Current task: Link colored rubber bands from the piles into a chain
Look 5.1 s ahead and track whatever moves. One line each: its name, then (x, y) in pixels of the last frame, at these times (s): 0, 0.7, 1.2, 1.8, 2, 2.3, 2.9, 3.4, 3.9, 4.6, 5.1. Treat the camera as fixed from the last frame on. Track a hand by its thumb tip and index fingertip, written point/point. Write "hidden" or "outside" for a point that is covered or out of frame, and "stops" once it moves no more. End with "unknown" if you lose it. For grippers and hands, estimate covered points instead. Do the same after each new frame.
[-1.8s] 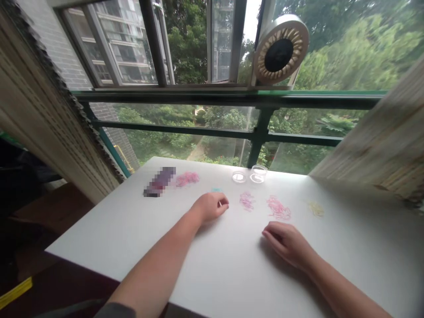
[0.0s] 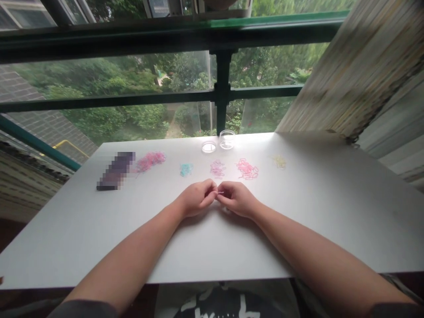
light purple rubber band: (217, 192) (216, 194) (217, 194) (217, 192) (217, 191) (213, 186) (215, 173) (215, 172) hidden hidden hidden
left hand: (215, 194)/(215, 195) (212, 197)/(210, 198) (215, 196)/(214, 196) (214, 195)/(213, 195) (213, 195)/(214, 195) (210, 186)/(212, 187) (214, 175)/(214, 175) (212, 176)/(214, 173) (206, 177)/(210, 175) (181, 174)/(188, 167) (141, 179)/(136, 178)
right hand: (217, 197)/(221, 199) (220, 196)/(220, 197) (219, 195)/(220, 196) (222, 192)/(221, 193) (222, 191)/(222, 192) (223, 190)/(223, 192) (222, 190)/(223, 194) (223, 188)/(225, 192) (223, 192)/(234, 198) stops

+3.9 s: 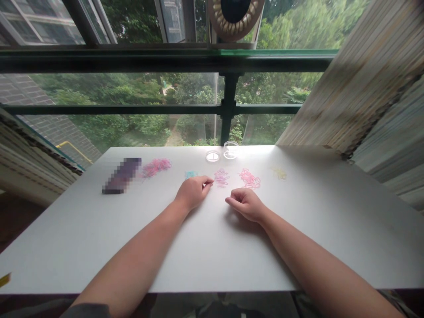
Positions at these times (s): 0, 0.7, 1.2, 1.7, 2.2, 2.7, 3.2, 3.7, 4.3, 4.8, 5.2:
light purple rubber band: hidden hidden hidden (143, 179) (219, 196) (226, 193) (225, 195) stops
left hand: (210, 185)/(213, 183) (185, 181)/(192, 174) (144, 184)/(139, 183) (144, 181)/(145, 184) (216, 196)/(217, 196) (225, 194)/(224, 197) (224, 195)/(222, 200) (223, 195)/(221, 199) (223, 196)/(222, 200) stops
right hand: (226, 199)/(237, 206) (226, 200)/(239, 206) (225, 202)/(238, 207) (224, 203)/(237, 208) (226, 201)/(224, 198) (228, 195)/(227, 196) (228, 197)/(228, 199) (228, 200)/(230, 203) (225, 198)/(227, 201) stops

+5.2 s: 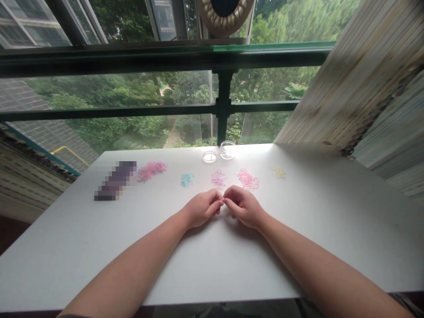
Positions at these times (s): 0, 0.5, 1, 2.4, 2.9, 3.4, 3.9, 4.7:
light purple rubber band: (223, 201) (223, 200) (224, 199) (223, 198) (221, 197) (224, 198) (218, 190) (212, 185)
left hand: (222, 203)/(221, 206) (221, 201)/(221, 204) (222, 201)/(220, 203) (220, 198)/(218, 203) (221, 198)/(219, 204) (222, 202)/(221, 201) (216, 192)/(216, 194) (209, 186)/(209, 186)

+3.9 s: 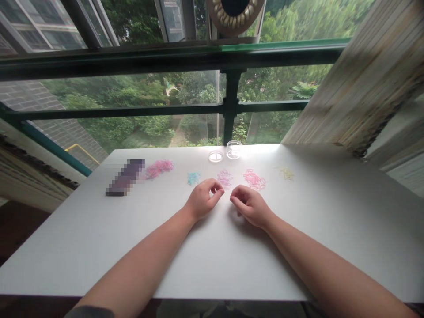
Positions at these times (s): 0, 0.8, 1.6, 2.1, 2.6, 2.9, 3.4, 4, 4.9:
light purple rubber band: (224, 189) (217, 183) (219, 183) (221, 180) hidden hidden hidden hidden hidden
light blue rubber band: hidden hidden hidden hidden hidden hidden hidden (152, 177) (175, 173)
left hand: (222, 191)/(222, 192) (215, 184)/(215, 185) (217, 185)/(218, 184) (216, 185)/(220, 181) (203, 179)/(209, 172) (182, 178)/(185, 176) (147, 181)/(150, 177) (152, 181)/(149, 178) (174, 175)/(174, 172)

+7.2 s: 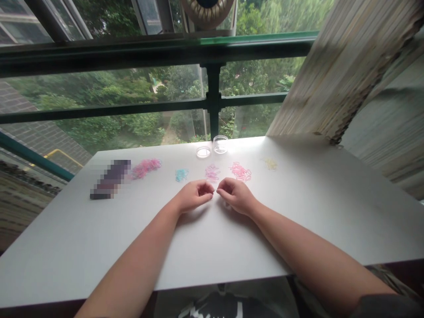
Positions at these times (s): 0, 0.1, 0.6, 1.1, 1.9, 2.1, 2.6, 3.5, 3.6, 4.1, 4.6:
light blue rubber band: (215, 192) (216, 193) (215, 192) (215, 192) (216, 191) (215, 193) (176, 174) (176, 174) (177, 174) (176, 174) hidden
left hand: (214, 196)/(214, 193) (214, 198)/(214, 195) (214, 195)/(213, 194) (213, 193)/(212, 194) (214, 195)/(214, 194) (214, 195)/(214, 196) (174, 175)/(175, 175) (175, 178)/(175, 172) stops

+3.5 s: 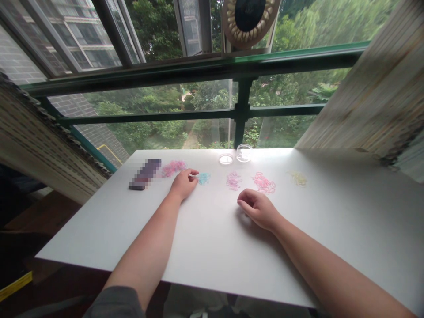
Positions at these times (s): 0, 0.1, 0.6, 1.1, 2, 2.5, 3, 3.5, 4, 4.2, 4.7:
pale pink rubber band: hidden hidden hidden hidden hidden hidden hidden (183, 182) (242, 196) (234, 195) (235, 199)
left hand: (197, 180)/(198, 175) (197, 180)/(199, 175) (198, 179)/(198, 175) (196, 179)/(198, 173) (170, 186)/(169, 183) (178, 185)/(172, 179) (176, 185)/(170, 178) (183, 182)/(183, 180) (240, 199)/(238, 199) (233, 197)/(232, 196) (232, 201)/(233, 201)

